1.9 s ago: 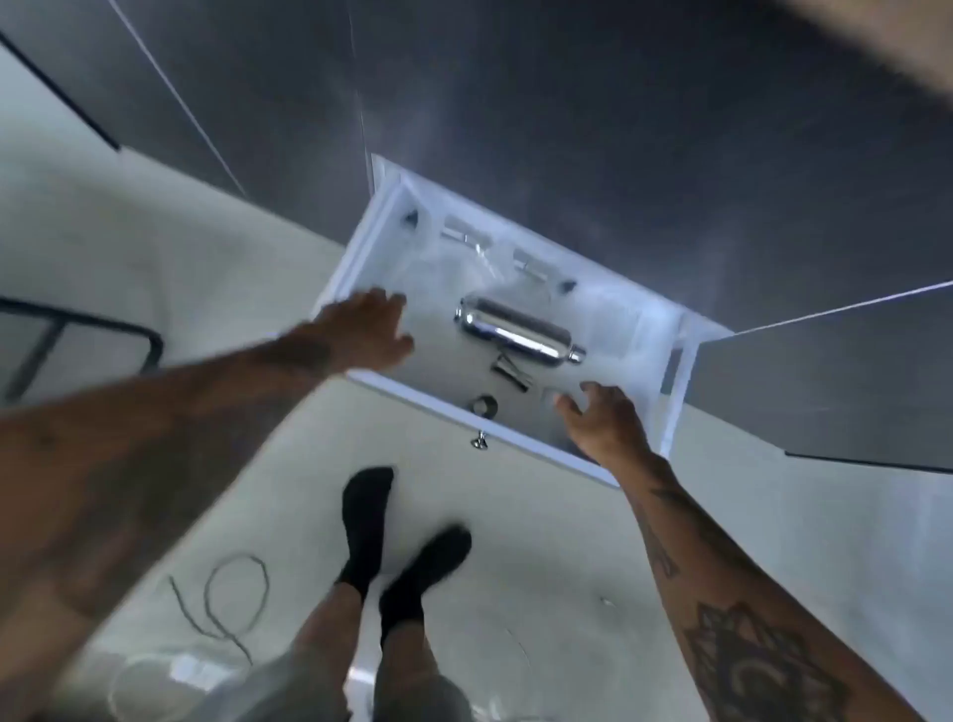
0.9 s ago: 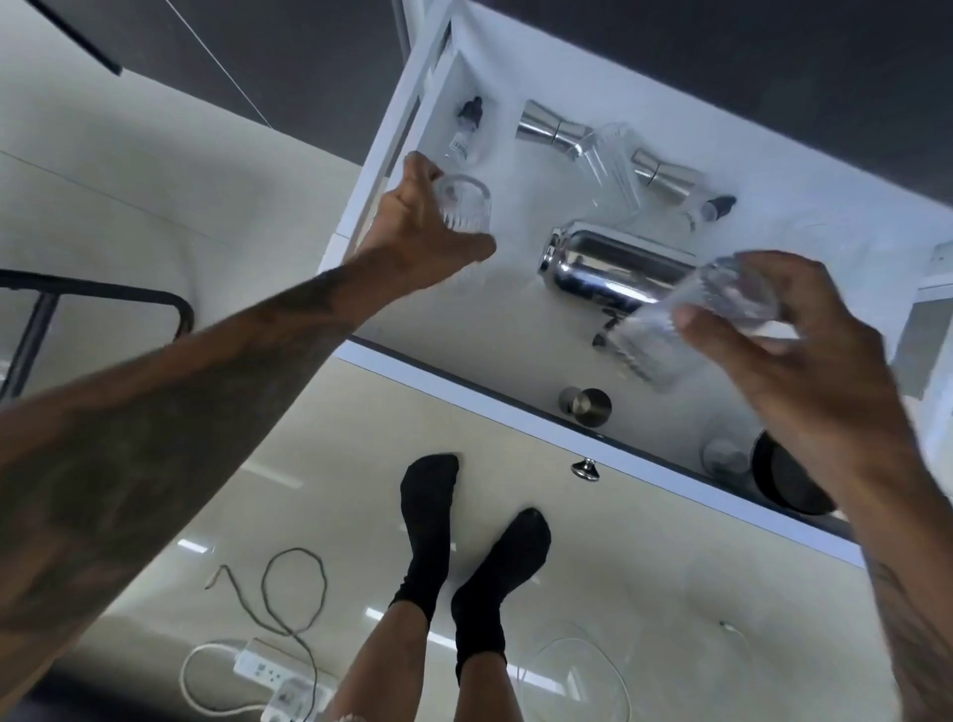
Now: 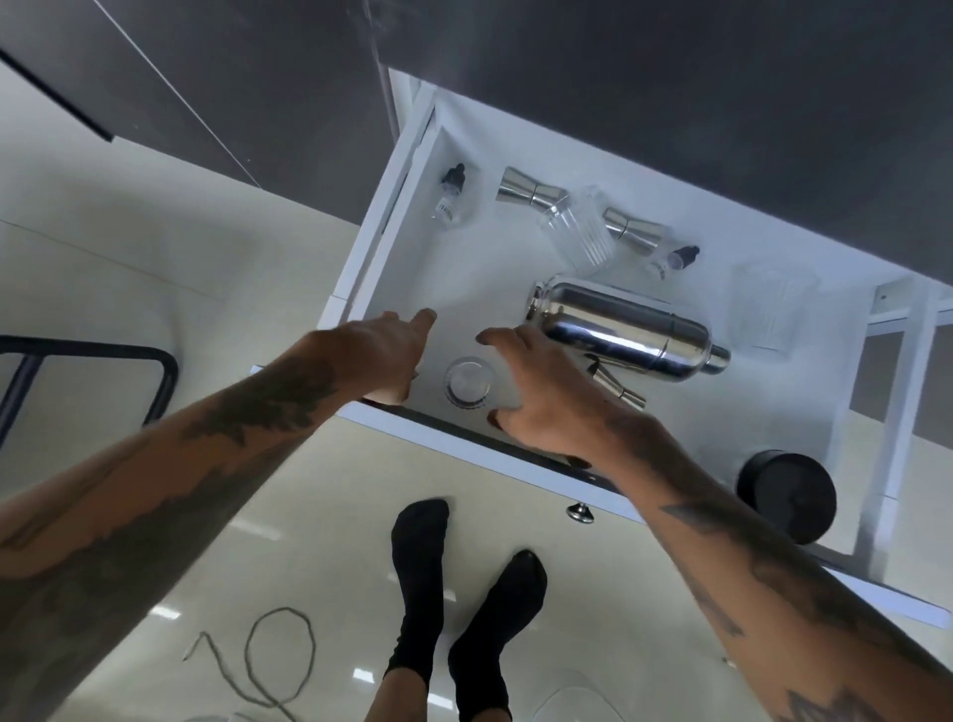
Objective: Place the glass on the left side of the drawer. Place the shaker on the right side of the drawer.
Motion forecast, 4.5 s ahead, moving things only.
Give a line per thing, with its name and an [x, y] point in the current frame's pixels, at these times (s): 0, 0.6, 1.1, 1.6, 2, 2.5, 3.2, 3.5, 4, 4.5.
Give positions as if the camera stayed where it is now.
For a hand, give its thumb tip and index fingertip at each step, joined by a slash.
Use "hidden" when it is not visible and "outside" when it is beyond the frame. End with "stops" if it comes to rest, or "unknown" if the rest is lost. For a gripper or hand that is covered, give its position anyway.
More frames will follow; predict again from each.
ribbed clear glass: [426, 327] [409, 371] stops
ribbed clear glass: [581, 231] [581, 231] [587, 229] [502, 194] [445, 305] [456, 327] [428, 304] stops
ribbed clear glass: [771, 308] [771, 308] [789, 300] [715, 375] [548, 394] [544, 369] [492, 325] stops
steel cocktail shaker: [625, 327] [625, 327] [625, 327] [625, 327] [625, 327] [625, 327] [625, 327] [625, 327] [625, 327] [671, 304]
steel jigger: [616, 387] [616, 387] [616, 387] [616, 387] hidden hidden hidden [609, 385] [702, 379] [737, 381]
steel jigger: [576, 448] [576, 448] [576, 448] [576, 448] [576, 448] [576, 448] [576, 448] [617, 426] [684, 390] [737, 386]
left hand: [388, 384]/[429, 315] [583, 232]/[554, 249] [616, 247]/[589, 247] [522, 216]/[478, 176] [448, 332]/[442, 256] [459, 352]/[463, 292] [452, 300]/[448, 237] [621, 456]/[599, 416] [685, 407]/[665, 381] [641, 333]/[664, 265]
right hand: [499, 397]/[489, 329] [730, 335]/[806, 307] [780, 329]/[825, 302] [691, 422]/[741, 369] [545, 424]/[554, 367] [530, 388]/[537, 328] [596, 348]/[598, 306] [608, 396]/[615, 373] [690, 406]/[725, 373] [729, 373]/[749, 340]

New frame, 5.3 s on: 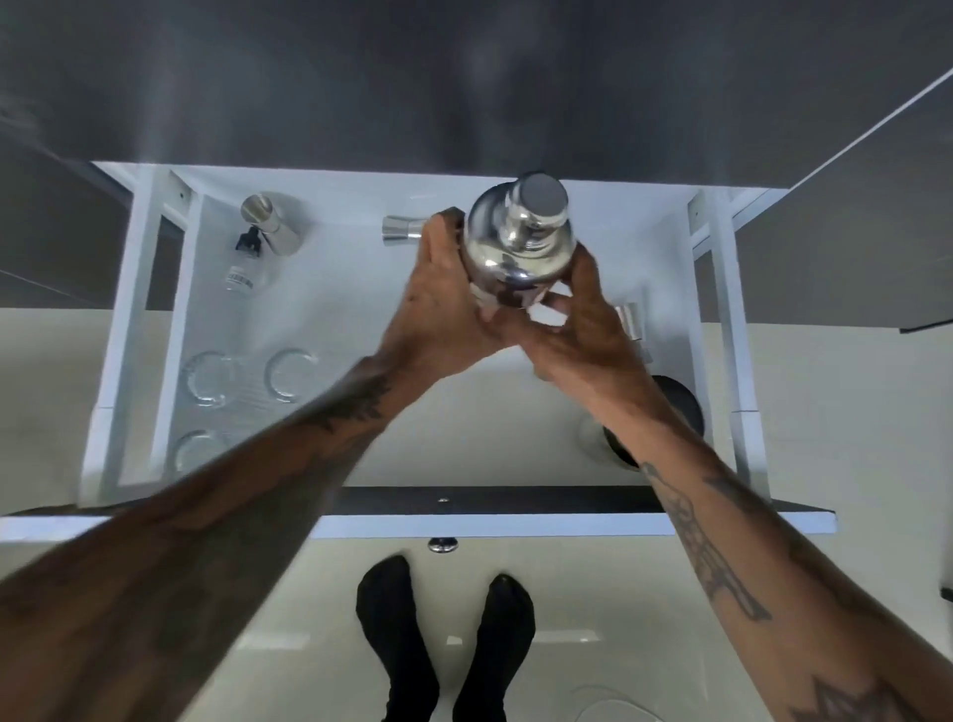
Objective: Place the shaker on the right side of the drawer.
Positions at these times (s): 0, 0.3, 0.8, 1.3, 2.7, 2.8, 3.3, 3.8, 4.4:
steel cocktail shaker: [518, 246] [521, 250] [522, 256] [522, 256] [522, 256] [522, 256] [522, 256] [550, 239] [459, 384]
steel jigger: [270, 223] [270, 223] [270, 223] [269, 210] [462, 461] [494, 444] [489, 418] [482, 385] [482, 385]
steel jigger: [407, 229] [407, 229] [407, 229] [407, 229] [406, 393] [413, 393] [442, 349] hidden hidden
clear dropper bottle with black cap: [246, 258] [246, 258] [242, 259] [239, 260] [245, 281] stops
left hand: [530, 317]/[475, 230] [522, 342]/[485, 243] [277, 273]/[247, 249] [257, 299]/[242, 282] [406, 407]/[400, 376] [410, 400]/[413, 361] [442, 379]/[443, 314] [612, 267]/[547, 171] [357, 324]/[347, 341]
right hand: [491, 310]/[539, 240] [495, 314]/[557, 240] [398, 340]/[388, 312] [278, 235]/[271, 202] [431, 430]/[457, 398] [466, 442]/[488, 405] [470, 398]/[471, 343] [561, 482]/[572, 435] [606, 363]/[601, 321]

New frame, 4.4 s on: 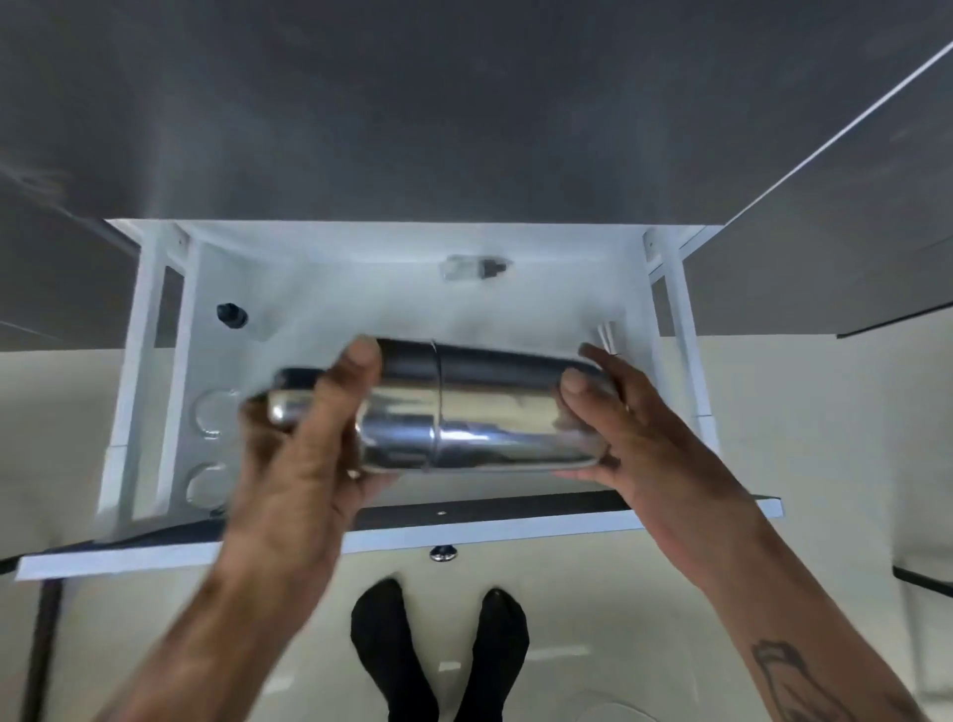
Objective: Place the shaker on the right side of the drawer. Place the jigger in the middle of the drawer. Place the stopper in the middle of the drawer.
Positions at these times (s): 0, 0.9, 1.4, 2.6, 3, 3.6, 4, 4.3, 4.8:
steel cocktail shaker: [454, 406] [465, 465] stops
steel jigger: [608, 338] [608, 338] [608, 338] [608, 338] [594, 342] [533, 407] stops
steel jigger: [537, 377] [537, 377] hidden [503, 408] stops
clear dropper bottle with black cap: [238, 319] [238, 319] [238, 319] [238, 319] [238, 319] [238, 319] [238, 319] [255, 317] [286, 313]
clear dropper bottle with black cap: [475, 268] [475, 268] [475, 268] [475, 268] [475, 268] [475, 268] [475, 268] [475, 268] [489, 313]
left hand: [373, 362]/[356, 375] [387, 444]/[386, 456] [395, 401]/[364, 391] [445, 386]/[452, 381] [450, 387]/[459, 382] [442, 389]/[450, 382] [385, 323]/[392, 330] [236, 340]/[226, 305] [310, 317]/[290, 294]
right hand: [577, 384]/[571, 346] [509, 439]/[547, 445] [498, 395]/[520, 370] [508, 379]/[497, 381] [592, 349]/[601, 323] [534, 434]/[506, 386] [526, 331]/[513, 303] [493, 290]/[483, 261] [482, 323]/[488, 300]

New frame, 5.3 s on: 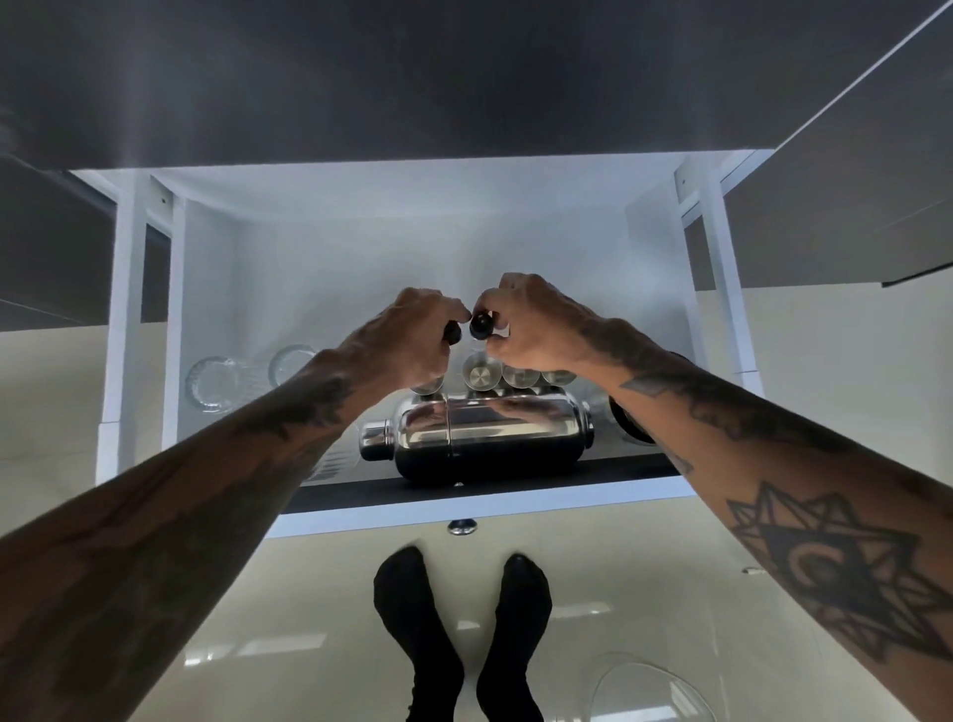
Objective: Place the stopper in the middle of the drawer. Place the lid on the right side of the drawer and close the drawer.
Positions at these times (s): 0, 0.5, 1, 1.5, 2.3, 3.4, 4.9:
clear dropper bottle with black cap: [451, 333] [455, 352] [449, 356] [451, 345] hidden [427, 375] [427, 375]
clear dropper bottle with black cap: [484, 323] [483, 340] [482, 342] [494, 343] hidden [482, 377] [482, 377]
white drawer with dark front: [435, 339] [435, 339] [435, 339] [435, 339] [435, 339] [435, 339] [386, 283]
left hand: [439, 342]/[464, 311] [455, 359]/[475, 334] [453, 373]/[452, 326] [453, 355]/[464, 316] [542, 334]/[545, 343] [460, 416]/[449, 403] [443, 438]/[417, 365]
right hand: [490, 339]/[476, 314] [500, 340]/[471, 322] [490, 348]/[471, 331] [495, 356]/[479, 324] [675, 345]/[650, 316] [550, 374]/[552, 352] [456, 396]/[471, 337]

